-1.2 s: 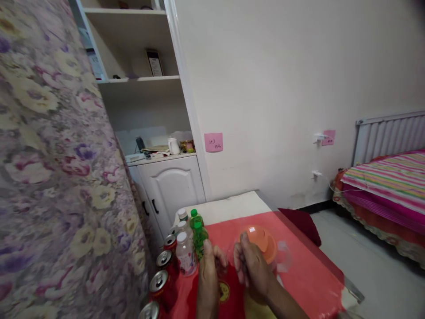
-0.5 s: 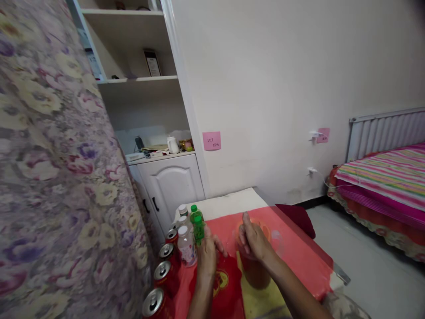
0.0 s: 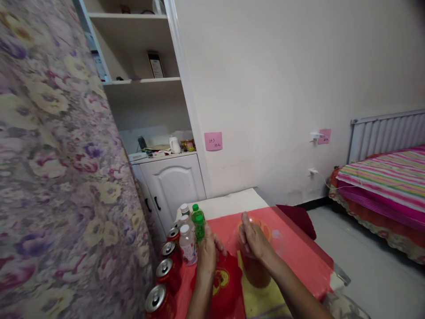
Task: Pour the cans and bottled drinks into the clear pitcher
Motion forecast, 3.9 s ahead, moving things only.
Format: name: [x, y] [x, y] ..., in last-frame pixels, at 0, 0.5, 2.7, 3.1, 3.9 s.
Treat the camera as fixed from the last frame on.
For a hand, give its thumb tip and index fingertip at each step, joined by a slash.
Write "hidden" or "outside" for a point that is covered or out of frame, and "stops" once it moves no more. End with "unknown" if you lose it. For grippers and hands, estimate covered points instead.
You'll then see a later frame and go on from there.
red drink can: [160, 304] [160, 304] outside [197, 277] [213, 271]
left hand: [207, 225]/[222, 250] [209, 225]/[222, 250] outside [206, 282]/[190, 265] [222, 289]/[214, 261]

